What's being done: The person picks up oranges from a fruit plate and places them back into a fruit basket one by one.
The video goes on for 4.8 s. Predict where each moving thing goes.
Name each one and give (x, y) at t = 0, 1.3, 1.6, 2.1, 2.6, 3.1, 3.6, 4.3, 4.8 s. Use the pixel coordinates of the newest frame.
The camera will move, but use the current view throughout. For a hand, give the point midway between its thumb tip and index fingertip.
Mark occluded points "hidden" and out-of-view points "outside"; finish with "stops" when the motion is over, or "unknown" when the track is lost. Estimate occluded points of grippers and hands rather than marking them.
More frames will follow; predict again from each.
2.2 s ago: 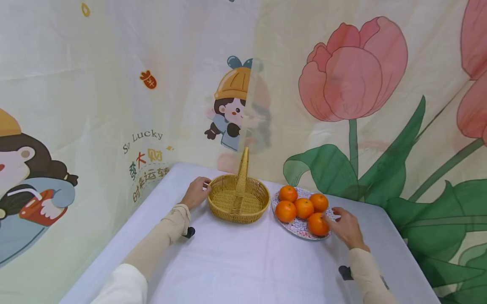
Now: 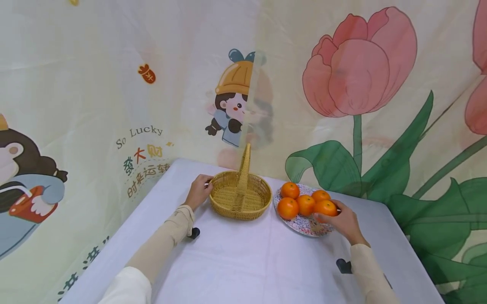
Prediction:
orange: (325, 210) (241, 175) (231, 175) (228, 181) (226, 184) (228, 187) stops
right hand: (322, 208) (238, 176) (228, 174) (223, 181) (222, 184) (223, 187) (221, 186) (221, 187) (238, 181)

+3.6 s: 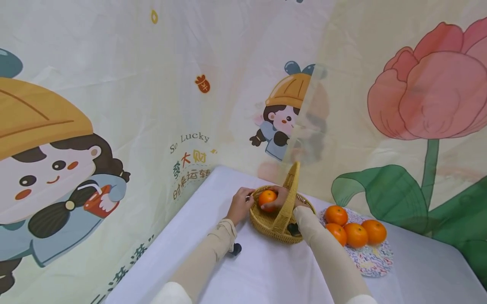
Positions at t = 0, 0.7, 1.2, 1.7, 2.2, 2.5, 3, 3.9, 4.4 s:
orange: (374, 232) (374, 232) (374, 232) (374, 232) (374, 232) (376, 233) (376, 233) (394, 224) (356, 203)
right hand: (263, 198) (263, 199) (284, 196) (353, 202) (378, 221) (378, 227) (377, 228) (394, 220) (354, 199)

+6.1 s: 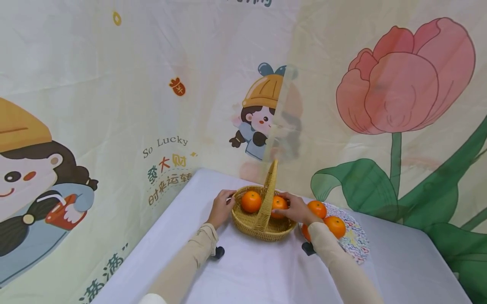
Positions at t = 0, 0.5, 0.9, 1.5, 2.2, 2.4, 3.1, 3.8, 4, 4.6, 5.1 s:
orange: (334, 227) (334, 227) (334, 227) (334, 227) (334, 227) (334, 227) (336, 227) (337, 220) (336, 213) (298, 201) (270, 191)
right hand: (273, 204) (271, 205) (271, 207) (274, 202) (315, 195) (328, 206) (332, 220) (335, 213) (333, 206) (293, 194) (267, 188)

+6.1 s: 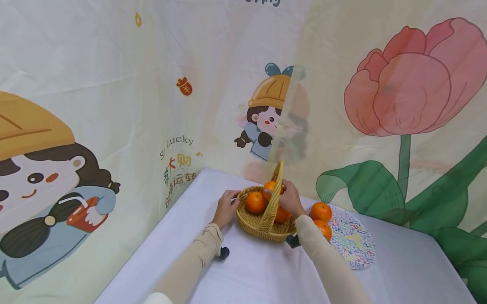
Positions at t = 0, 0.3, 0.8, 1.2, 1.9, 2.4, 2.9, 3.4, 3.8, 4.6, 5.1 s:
orange: (272, 192) (273, 192) (273, 196) (271, 200) stops
right hand: (269, 187) (269, 188) (269, 193) (268, 198) (271, 196) (287, 189) (315, 196) (320, 204) stops

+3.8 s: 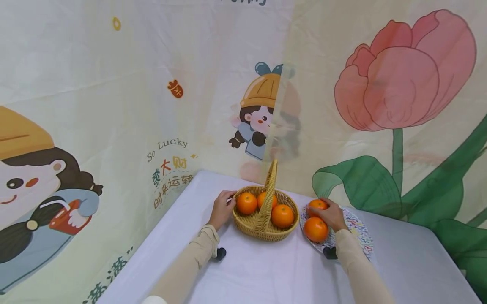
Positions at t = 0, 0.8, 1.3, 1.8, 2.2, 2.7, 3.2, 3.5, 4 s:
orange: (317, 209) (318, 209) (318, 209) (319, 209) (321, 207) (320, 200) (301, 197) (287, 199) (275, 203)
right hand: (314, 204) (315, 205) (316, 204) (315, 206) (318, 205) (316, 197) (296, 194) (282, 196) (269, 200)

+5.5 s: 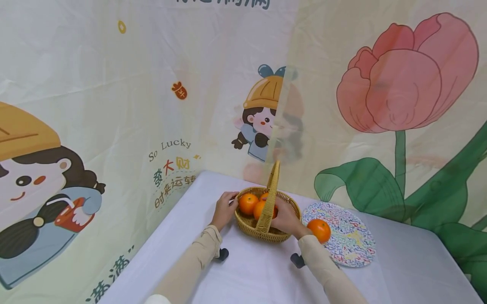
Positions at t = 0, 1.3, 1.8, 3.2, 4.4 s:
right hand: (259, 211) (266, 209) (281, 202) (315, 210) (312, 222)

